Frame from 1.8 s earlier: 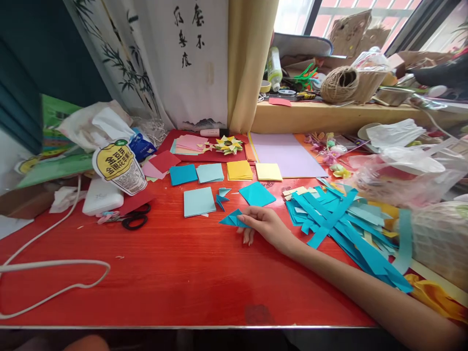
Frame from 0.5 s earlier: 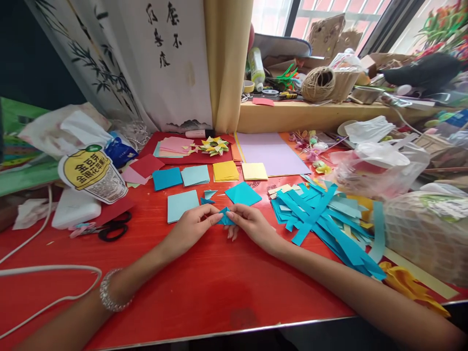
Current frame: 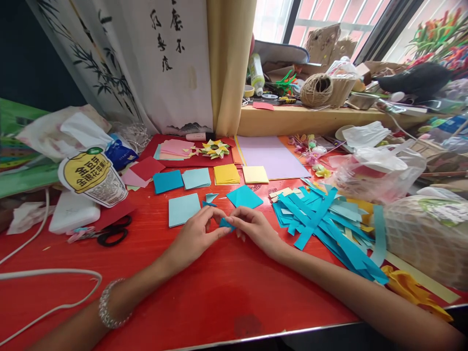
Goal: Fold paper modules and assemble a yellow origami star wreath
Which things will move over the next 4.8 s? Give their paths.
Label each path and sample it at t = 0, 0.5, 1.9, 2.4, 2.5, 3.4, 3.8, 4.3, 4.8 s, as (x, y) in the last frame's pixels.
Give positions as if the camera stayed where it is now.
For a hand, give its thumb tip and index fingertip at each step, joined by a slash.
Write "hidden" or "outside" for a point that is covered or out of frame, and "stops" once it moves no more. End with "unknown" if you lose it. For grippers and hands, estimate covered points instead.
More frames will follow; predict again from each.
teal folded paper module: (226, 223) (222, 223) (225, 224) (221, 235) (220, 234) (220, 242) (202, 194) (215, 194) (215, 194)
left hand: (229, 226)/(227, 225) (225, 215)/(220, 223) (224, 220)/(223, 227) (222, 227)/(218, 239) (224, 229)/(220, 240) (221, 229)/(217, 242) (202, 192)/(207, 193) (213, 180)/(210, 185) (185, 224)/(185, 211)
right hand: (230, 217)/(231, 224) (226, 225)/(227, 233) (226, 229)/(227, 244) (221, 240)/(227, 253) (223, 241)/(227, 256) (223, 243)/(226, 259) (230, 218)/(228, 212) (239, 210)/(238, 198) (237, 212)/(231, 200)

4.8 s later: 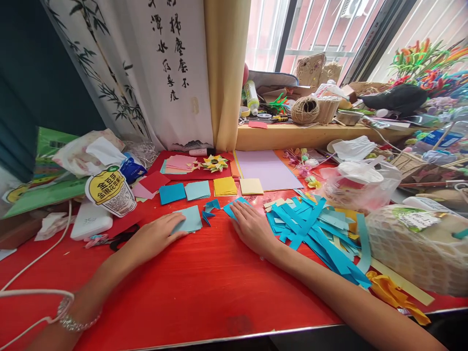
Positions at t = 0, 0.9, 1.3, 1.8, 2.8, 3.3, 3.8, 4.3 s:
light blue paper square: (187, 219) (224, 230) (221, 230) (222, 225) (216, 225) stops
left hand: (187, 231)/(187, 219) (211, 240)/(222, 238) (216, 232)/(217, 235) (215, 238)/(222, 236) (215, 231)/(214, 232) (217, 229)/(214, 216) (216, 227)/(214, 221) (215, 226)/(214, 222)
right hand: (233, 221)/(228, 209) (230, 223)/(223, 219) (225, 230)/(214, 227) (229, 223)/(221, 218) (225, 233)/(220, 213) (229, 223)/(223, 226) stops

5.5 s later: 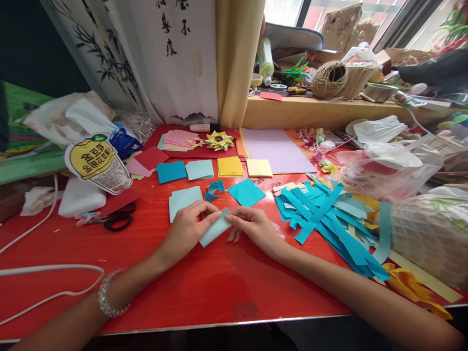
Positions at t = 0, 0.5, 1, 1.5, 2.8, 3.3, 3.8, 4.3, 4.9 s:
light blue paper square: (216, 228) (217, 231) (226, 230) (227, 232) (222, 231) (226, 223) (229, 226) (228, 228) (229, 232)
left hand: (222, 213)/(220, 218) (220, 208)/(219, 214) (223, 212)/(222, 214) (224, 213)/(225, 216) (220, 210)/(220, 210) (227, 216)/(224, 202) (218, 211)/(228, 204) (218, 220)/(226, 216) (219, 228)/(229, 225)
right hand: (227, 216)/(227, 224) (226, 217)/(225, 225) (232, 210)/(231, 219) (230, 212)/(227, 222) (215, 242)/(220, 204) (222, 229)/(220, 203) (233, 209)/(230, 214) (234, 208)/(228, 212) (233, 209)/(226, 215)

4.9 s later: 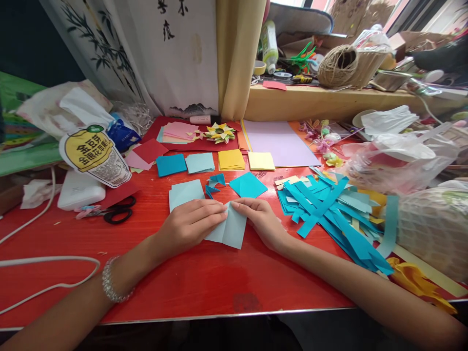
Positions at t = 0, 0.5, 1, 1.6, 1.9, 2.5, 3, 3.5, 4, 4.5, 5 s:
light blue paper square: (229, 225) (229, 226) (231, 228) (230, 228) (230, 226) (230, 230) (231, 225) (225, 216) (225, 223) (224, 227) (223, 228)
left hand: (219, 221)/(229, 218) (218, 224)/(230, 220) (221, 228)/(230, 227) (225, 212)/(222, 219) (228, 215)/(224, 222) (228, 215)/(220, 225) (227, 215)/(219, 225) (220, 205)/(218, 207) (220, 204)/(220, 208) (222, 209)/(224, 211) (222, 211)/(224, 213)
right hand: (233, 203)/(226, 209) (233, 203)/(226, 210) (232, 205)/(228, 214) (232, 205)/(227, 213) (231, 205)/(226, 212) (231, 208)/(227, 215) (234, 203)/(232, 210) (234, 203)/(230, 204) (237, 206)/(226, 199) (231, 209)/(225, 206) (228, 213)/(216, 205)

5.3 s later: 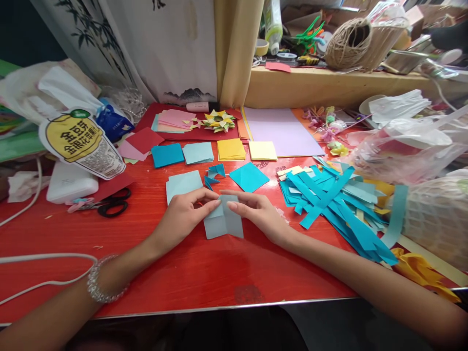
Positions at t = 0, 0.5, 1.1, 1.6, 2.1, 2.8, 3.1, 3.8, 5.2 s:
light blue paper square: (224, 217) (226, 213) (226, 216) (224, 219) (223, 220) (223, 222) (224, 223) (223, 230) (236, 222)
left hand: (221, 201)/(222, 203) (219, 195)/(217, 195) (218, 195)/(218, 197) (218, 198)/(218, 198) (221, 202)/(220, 202) (222, 203)/(222, 198) (222, 204)/(222, 199) (223, 203)/(222, 212) (225, 207)/(218, 216)
right hand: (228, 206)/(216, 194) (239, 199)/(233, 177) (240, 202)/(222, 193) (231, 207)/(220, 200) (227, 205)/(219, 200) (225, 210)/(219, 208) (224, 210)/(221, 199) (222, 218)/(219, 199) (230, 198)/(233, 208)

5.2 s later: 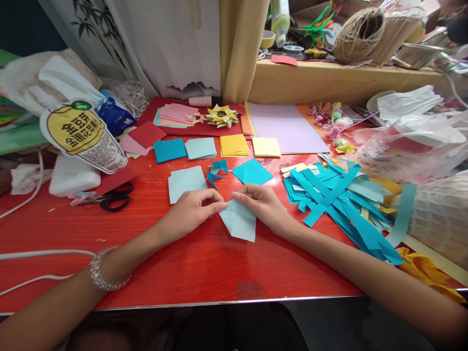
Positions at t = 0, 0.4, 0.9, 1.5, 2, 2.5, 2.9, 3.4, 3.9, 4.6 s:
light blue paper square: (239, 218) (237, 211) (237, 205) (233, 210) (230, 213) (231, 217) (232, 219) (232, 220) (231, 222) (233, 225)
right hand: (234, 194)/(236, 204) (231, 198)/(232, 198) (241, 189)/(232, 183) (235, 195)/(227, 192) (231, 199)/(228, 208) (229, 203)/(233, 213) (229, 202)/(233, 214) (229, 204)/(231, 214) (227, 206)/(229, 215) (227, 211)/(228, 215)

